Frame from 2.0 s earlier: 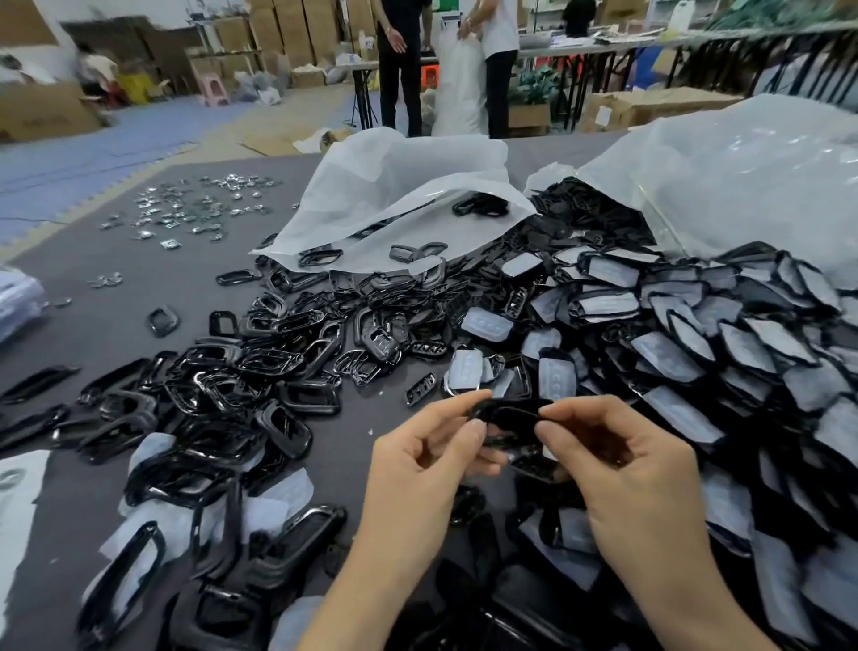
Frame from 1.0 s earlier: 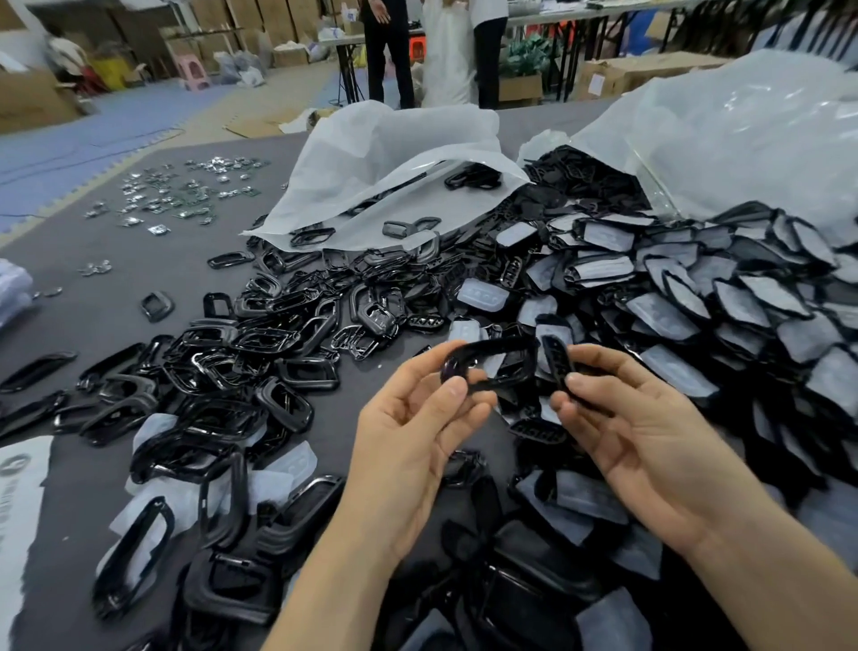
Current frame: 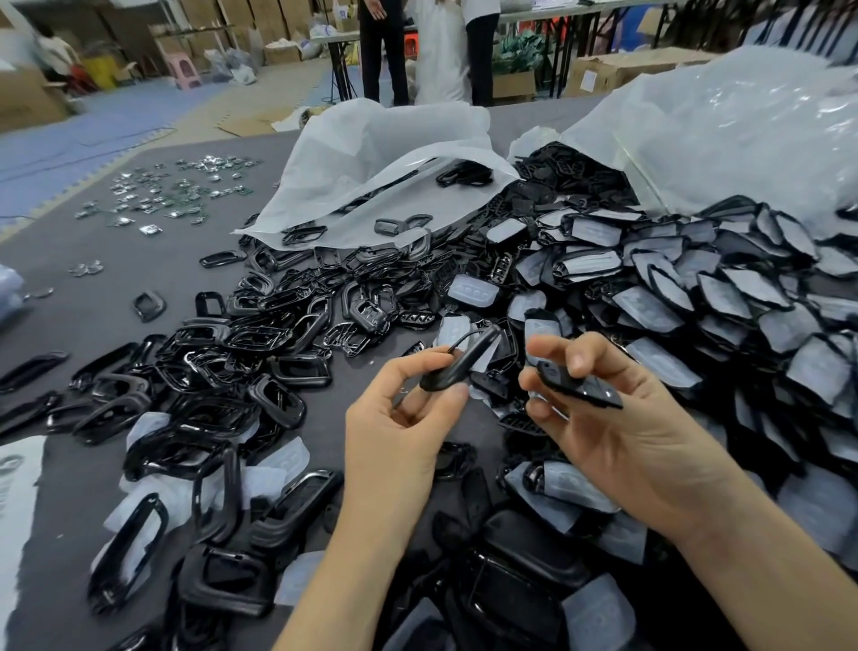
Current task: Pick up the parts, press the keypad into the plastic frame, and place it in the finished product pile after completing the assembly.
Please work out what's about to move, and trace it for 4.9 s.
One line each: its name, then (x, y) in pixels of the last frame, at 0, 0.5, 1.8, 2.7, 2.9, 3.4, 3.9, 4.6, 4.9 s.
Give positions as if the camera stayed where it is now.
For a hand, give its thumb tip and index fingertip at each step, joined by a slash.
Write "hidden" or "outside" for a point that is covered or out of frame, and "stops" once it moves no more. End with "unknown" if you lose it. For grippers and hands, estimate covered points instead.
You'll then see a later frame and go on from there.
glossy black plastic frame: (460, 361) (467, 382) (511, 396) (504, 408) (510, 410) (510, 418) (506, 415) (326, 358) (329, 359)
black keypad: (579, 385) (564, 362) (517, 392) (512, 412) (518, 412) (515, 420) (510, 418) (324, 355) (327, 355)
translucent protective film: (300, 577) (300, 577) (300, 577) (300, 577) (300, 577) (300, 577) (300, 577) (358, 505) (381, 476)
left hand: (466, 389)/(457, 363) (456, 387)/(457, 368) (534, 427)/(518, 418) (499, 404)/(531, 384) (513, 406)/(538, 380) (504, 411)/(541, 393) (509, 434)/(531, 405) (332, 357)/(326, 337) (338, 362)/(336, 343)
right hand: (561, 384)/(593, 375) (555, 399)/(543, 357) (510, 393)/(532, 391) (506, 402)/(532, 412) (506, 398)/(531, 399) (502, 400)/(518, 411) (506, 400)/(530, 417) (323, 594)/(336, 551) (337, 547)/(333, 537)

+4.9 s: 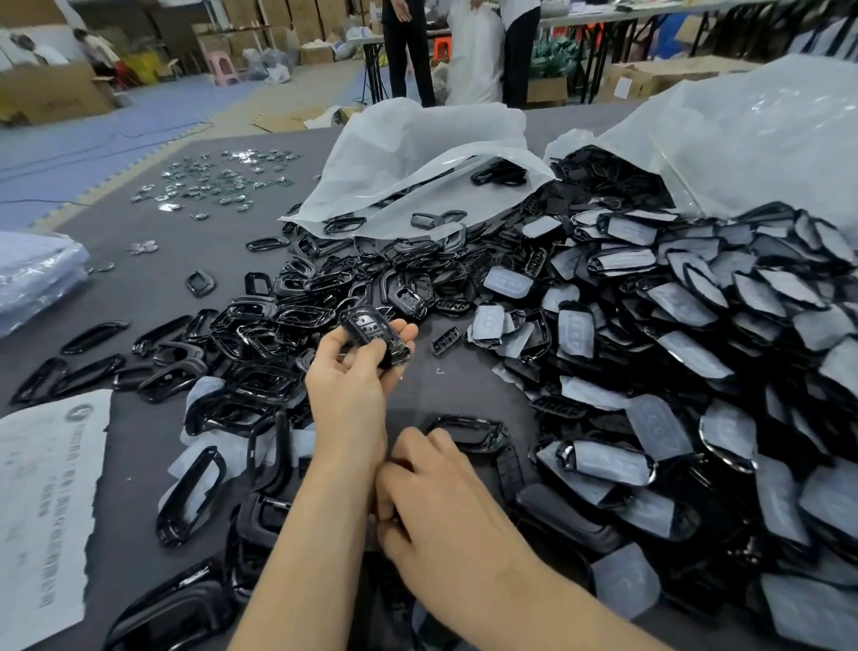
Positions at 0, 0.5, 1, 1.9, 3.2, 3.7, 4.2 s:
glossy black plastic frame: (374, 336) (401, 339) (492, 366) (506, 362) (541, 379) (550, 382) (555, 386)
black keypad: (373, 332) (400, 335) (490, 360) hidden hidden hidden hidden
translucent protective film: (432, 438) (468, 394) (554, 349) (525, 386) (544, 386) (551, 384) (557, 393)
left hand: (382, 339)/(382, 321) (407, 343)/(410, 324) (494, 368)/(500, 343) (524, 369)/(528, 348) (538, 393)/(562, 352) (532, 386)/(556, 339) (535, 394)/(557, 337)
right hand: (379, 503)/(376, 495) (485, 390)/(467, 358) (550, 341)/(545, 345) (519, 369)/(523, 360) (537, 361)/(552, 338) (544, 356)/(539, 339) (543, 353)/(543, 350)

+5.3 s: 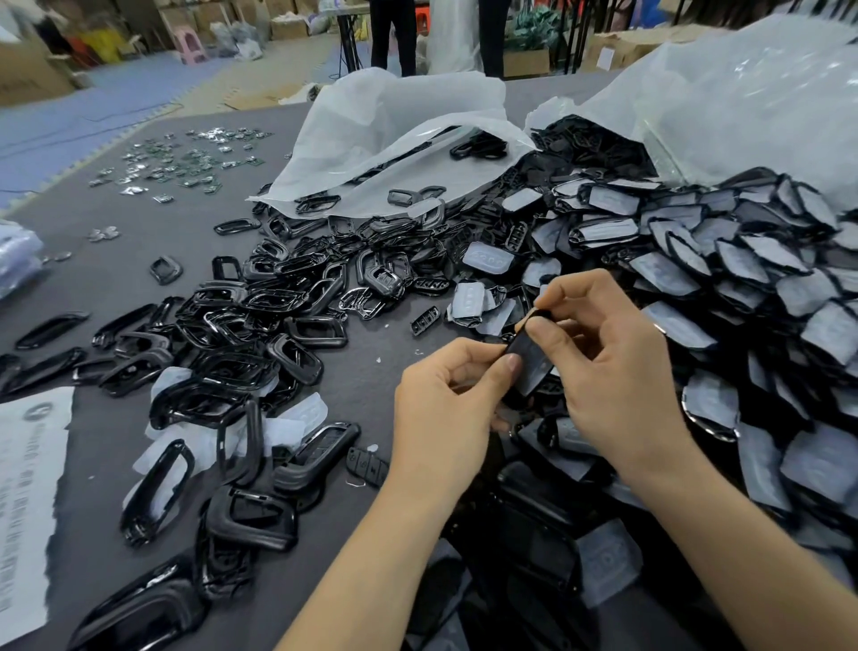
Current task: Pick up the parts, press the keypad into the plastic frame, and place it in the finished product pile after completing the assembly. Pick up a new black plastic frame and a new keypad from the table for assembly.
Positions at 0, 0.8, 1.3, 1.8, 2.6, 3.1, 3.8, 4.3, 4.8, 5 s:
glossy black plastic frame: (528, 357) (514, 355) (524, 344) (526, 340) (524, 329) (571, 344) (537, 366) (750, 223) hidden hidden
translucent protective film: (530, 361) hidden hidden hidden hidden (570, 349) (539, 366) (749, 225) hidden hidden
left hand: (514, 357)/(527, 363) (477, 333)/(513, 357) (492, 333)/(529, 340) (498, 340)/(533, 340) (509, 340)/(526, 316) (521, 352)/(564, 305) (522, 364)/(553, 336) (394, 359)/(395, 295) (362, 370)/(354, 324) (347, 371)/(353, 326)
right hand: (525, 317)/(538, 306) (531, 346)/(520, 341) (549, 330)/(531, 330) (548, 318)/(519, 326) (556, 302)/(556, 334) (568, 310)/(564, 294) (536, 328)/(537, 321) (772, 185)/(779, 190) (477, 273)/(447, 277) (434, 319)/(406, 309)

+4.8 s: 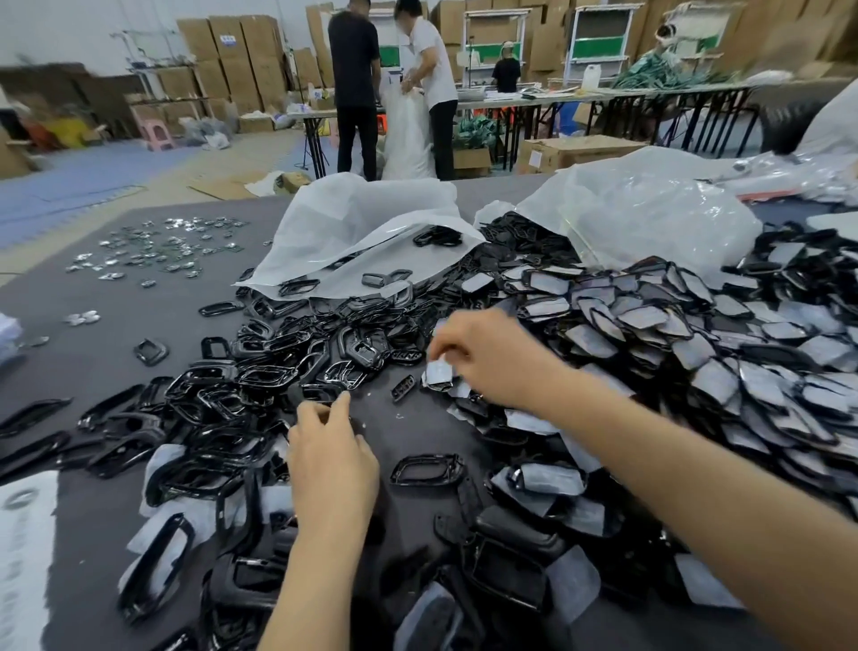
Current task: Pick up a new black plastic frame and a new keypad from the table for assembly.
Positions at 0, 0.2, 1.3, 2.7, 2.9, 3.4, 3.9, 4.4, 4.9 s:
glossy black plastic frame: hidden hidden (496, 419) (486, 407) (486, 407) (489, 406) (494, 406) (476, 431) (463, 425)
black keypad: (404, 388) (395, 392) (524, 392) (504, 395) (492, 405) (493, 405) (502, 395) (514, 382) (476, 438)
left hand: (350, 435)/(341, 393) (336, 436)/(340, 395) (471, 423)/(481, 384) (462, 415)/(466, 383) (463, 415)/(468, 383) (465, 413)/(472, 380) (470, 412)/(470, 380) (463, 410)/(473, 402) (437, 416)/(444, 405)
right hand: (447, 345)/(423, 350) (411, 386)/(386, 377) (517, 389)/(524, 378) (514, 399)/(519, 391) (505, 410)/(509, 397) (509, 407)/(509, 397) (516, 393)/(522, 384) (523, 387)/(530, 383) (488, 430)/(487, 425)

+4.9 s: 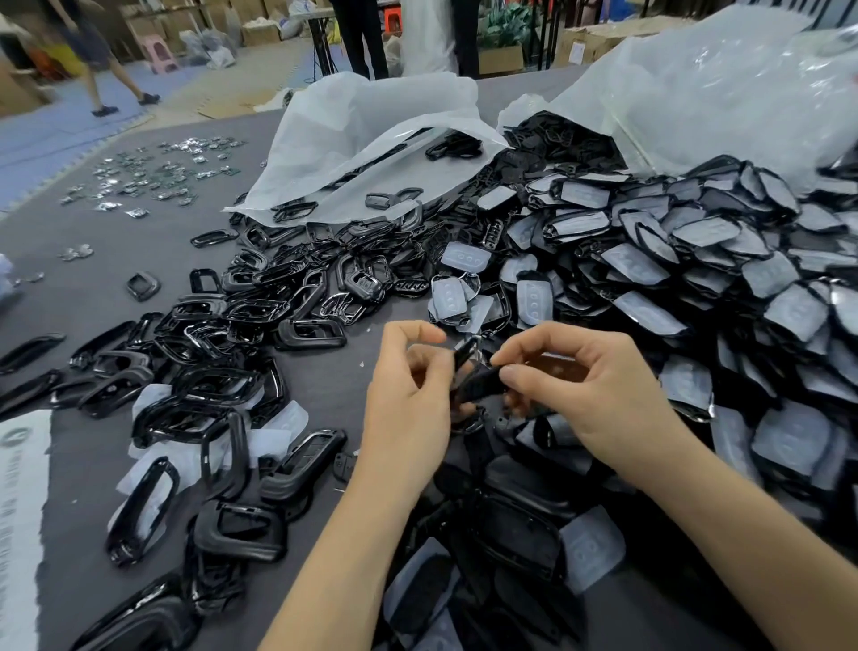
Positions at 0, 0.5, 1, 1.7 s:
glossy black plastic frame: (465, 369) (498, 378) (513, 379) (512, 389)
black keypad: (481, 384) (506, 370) (513, 376) (513, 386)
left hand: (440, 356)/(447, 344) (479, 359)/(512, 342) (492, 361)/(517, 339) (499, 368)/(526, 352)
right hand: (498, 374)/(496, 368) (510, 359)/(521, 354) (525, 358)/(530, 363) (528, 367)/(532, 373)

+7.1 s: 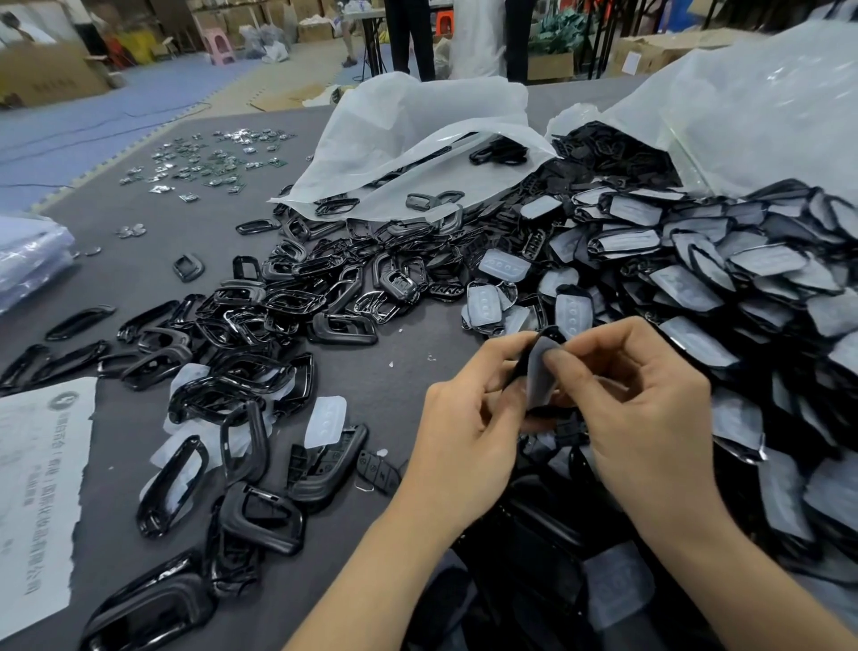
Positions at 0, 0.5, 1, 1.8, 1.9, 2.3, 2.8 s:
glossy black plastic frame: (534, 370) (547, 393) (545, 395) (544, 390) (545, 388) (546, 382) (545, 404)
translucent protective film: (540, 372) (553, 387) (549, 386) (548, 387) (548, 386) (546, 380) (546, 407)
right hand: (546, 350)/(560, 356) (547, 361)/(552, 356) (541, 364)/(556, 362) (556, 344)/(557, 365) (556, 347)/(555, 366) (557, 344)/(556, 365) (542, 357)/(546, 373)

